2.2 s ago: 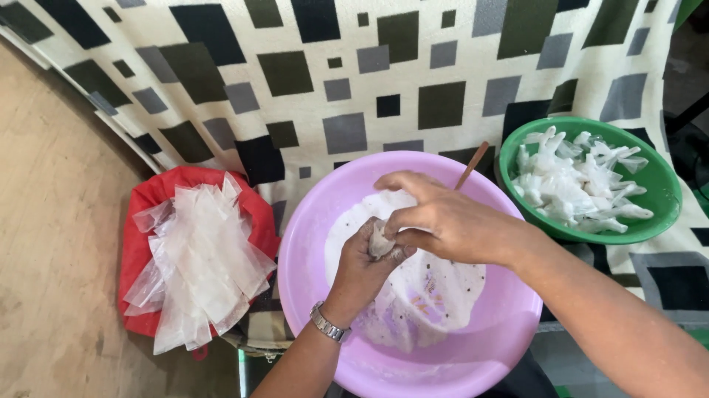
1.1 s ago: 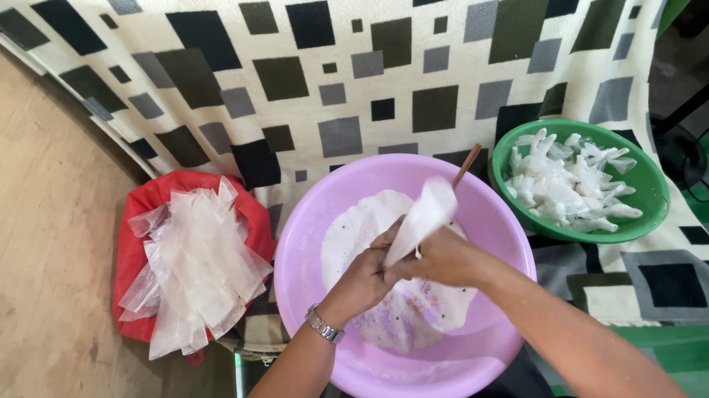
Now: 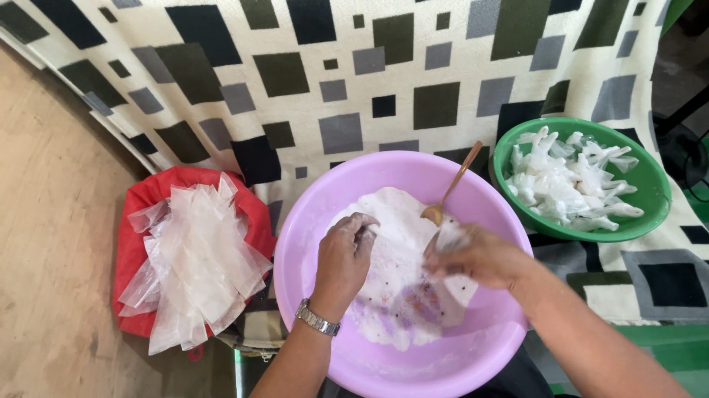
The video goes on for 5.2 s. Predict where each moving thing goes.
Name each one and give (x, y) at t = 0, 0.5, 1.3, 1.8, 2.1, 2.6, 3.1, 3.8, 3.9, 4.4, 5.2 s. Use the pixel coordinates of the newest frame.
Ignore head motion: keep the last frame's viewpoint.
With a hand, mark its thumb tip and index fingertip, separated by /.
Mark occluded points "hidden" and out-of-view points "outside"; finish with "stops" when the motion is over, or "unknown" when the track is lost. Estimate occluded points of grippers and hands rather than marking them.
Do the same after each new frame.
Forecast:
small clear plastic bag: (438, 241) (390, 235) (397, 225) (412, 245) (509, 181) (546, 191) hidden hidden hidden hidden hidden
small clear plastic bag: hidden hidden hidden hidden hidden hidden (232, 224) (416, 264) (416, 263) (417, 244) (405, 253)
left hand: (372, 233)/(378, 228) (385, 234)/(382, 225) (401, 236)/(370, 231) (418, 249)/(393, 238) (366, 244)/(368, 234) (249, 281)/(233, 261) (249, 224)/(248, 227) (433, 274)/(414, 233) (435, 282)/(430, 238) (418, 261)/(407, 274) (408, 256)/(385, 266)
right hand: (423, 248)/(425, 241) (398, 248)/(401, 242) (412, 231)/(414, 226) (419, 259)/(408, 241) (509, 203)/(500, 187) (535, 203)/(545, 173) (450, 253)/(442, 236) (443, 258)/(436, 252) (445, 257)/(439, 254) (444, 258)/(437, 240) (425, 268)/(435, 266)

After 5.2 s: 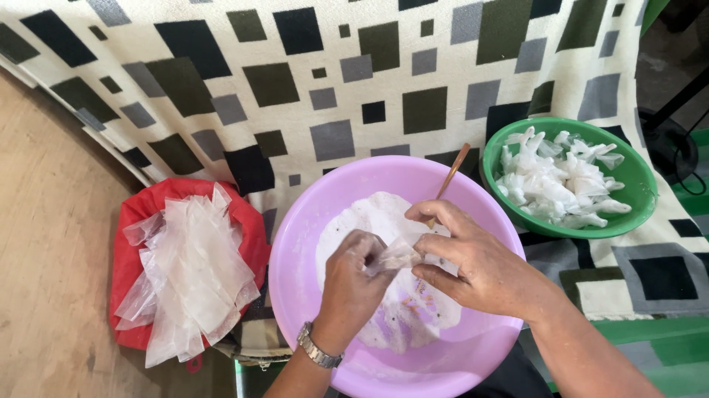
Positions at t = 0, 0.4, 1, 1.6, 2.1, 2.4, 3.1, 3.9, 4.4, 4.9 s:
gold long-handled spoon: (446, 184) (446, 184) (446, 184) (446, 184) (446, 184) (446, 184) (446, 184) (443, 193) (428, 189) (418, 206)
small clear plastic bag: (397, 256) (391, 251) (384, 253) (389, 253) (385, 253) (387, 248) (384, 248) (362, 245) stops
left hand: (400, 259)/(378, 270) (414, 282)/(386, 224) (405, 273)/(387, 261) (413, 275)/(384, 263) (414, 281)/(399, 264) (405, 272)/(388, 265) (400, 269)/(386, 254) (380, 255)/(372, 249) (384, 251)/(371, 251) (384, 248)/(368, 251)
right hand: (415, 270)/(425, 267) (411, 267)/(403, 272) (413, 261)/(417, 271) (412, 263)/(408, 271) (409, 254)/(397, 259) (414, 261)/(404, 268) (437, 165)/(451, 152) (448, 172)/(444, 175) (448, 160)/(445, 163) (430, 182)/(427, 184)

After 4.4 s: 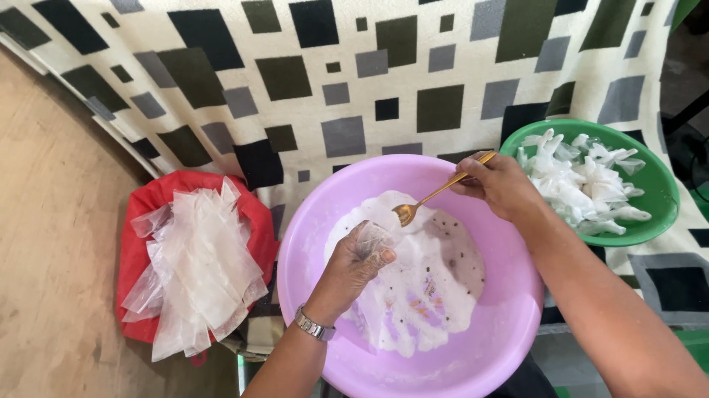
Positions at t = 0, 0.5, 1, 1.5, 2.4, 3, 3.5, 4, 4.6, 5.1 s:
gold long-handled spoon: (442, 189) (431, 207) (480, 169) (433, 193) (472, 178) (455, 179) (424, 202) (431, 205) (482, 160) (439, 173)
left hand: (398, 252)/(384, 252) (398, 249)/(381, 251) (398, 251)/(374, 252) (413, 266)/(401, 241) (399, 261)/(394, 243) (403, 254)/(377, 220) (406, 256)/(382, 259) (401, 260)/(390, 254) (406, 261)/(390, 255) (407, 256)/(393, 252)
right hand: (463, 160)/(460, 163) (444, 182)/(441, 184) (527, 123)/(527, 132) (443, 152)/(438, 168) (505, 145)/(504, 148) (476, 128)/(470, 141) (437, 183)/(433, 177) (447, 179)/(441, 184) (520, 111)/(519, 120) (461, 133)/(451, 134)

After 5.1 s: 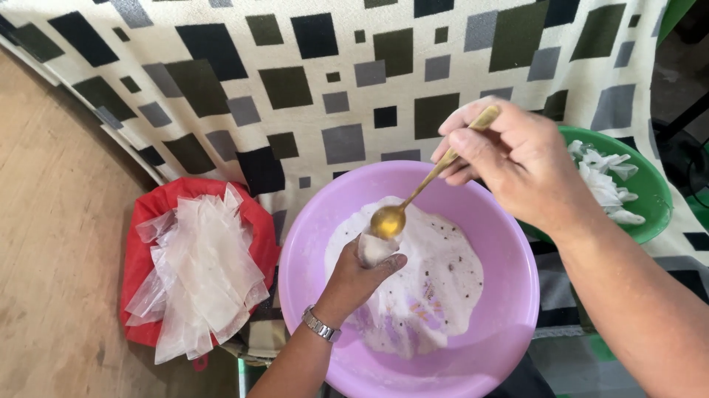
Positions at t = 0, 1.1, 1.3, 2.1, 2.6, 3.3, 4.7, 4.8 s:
gold long-handled spoon: (432, 175) (448, 194) stops
small clear plastic bag: (377, 250) (373, 230) (379, 229) (419, 215) (370, 236) (385, 245) (587, 163) (594, 169)
left hand: (405, 258)/(391, 254) (410, 266)/(404, 257) (409, 266)/(406, 256) (394, 261)/(395, 277) (384, 244)/(386, 224) (377, 243)/(381, 243) (315, 244)/(321, 232) (278, 253)/(261, 232)
right hand: (454, 137)/(445, 139) (391, 227)/(387, 227) (395, 227)/(390, 231) (381, 248)/(382, 231) (413, 273)/(409, 269) (398, 250)/(399, 241) (620, 161)/(614, 161) (591, 176)/(592, 177)

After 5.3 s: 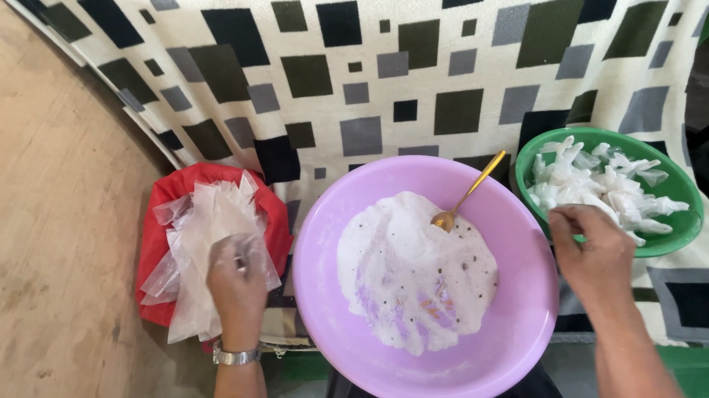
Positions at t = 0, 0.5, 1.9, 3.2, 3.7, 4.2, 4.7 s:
small clear plastic bag: (253, 256) (424, 265) (418, 270) (416, 257) (422, 255) (407, 247) (405, 246)
left hand: (257, 242)/(255, 240) (414, 300)/(417, 241) (409, 282)/(397, 285) (425, 280)/(410, 276) (421, 279)/(402, 275) (411, 269)/(390, 232) (410, 266)/(399, 258)
right hand: (554, 219)/(551, 213) (429, 278)/(427, 277) (420, 285)/(423, 264) (440, 276)/(437, 259) (503, 152)/(518, 131) (471, 173)/(466, 190) (487, 167)/(480, 175)

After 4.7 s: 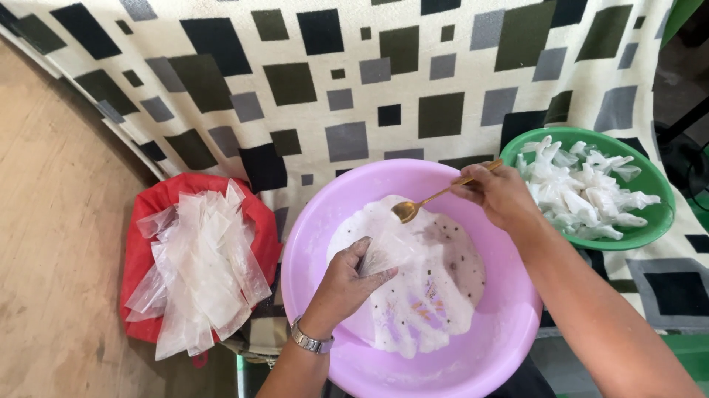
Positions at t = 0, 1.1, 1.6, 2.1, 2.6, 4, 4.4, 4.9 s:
gold long-handled spoon: (443, 191) (471, 170) (461, 172) (458, 189) (456, 172) (453, 182) (455, 183) (460, 177)
left hand: (397, 270)/(386, 262) (396, 267)/(395, 242) (401, 267)/(391, 243) (403, 271)/(391, 245) (400, 271)/(399, 250) (398, 280)/(395, 250) (399, 281)/(394, 251) (400, 277)/(393, 256)
right hand: (468, 168)/(462, 176) (503, 126)/(493, 134) (474, 137)/(467, 142) (483, 158)/(484, 158) (481, 126)/(472, 133) (483, 140)/(477, 141) (484, 141)/(476, 142) (463, 144)/(462, 147)

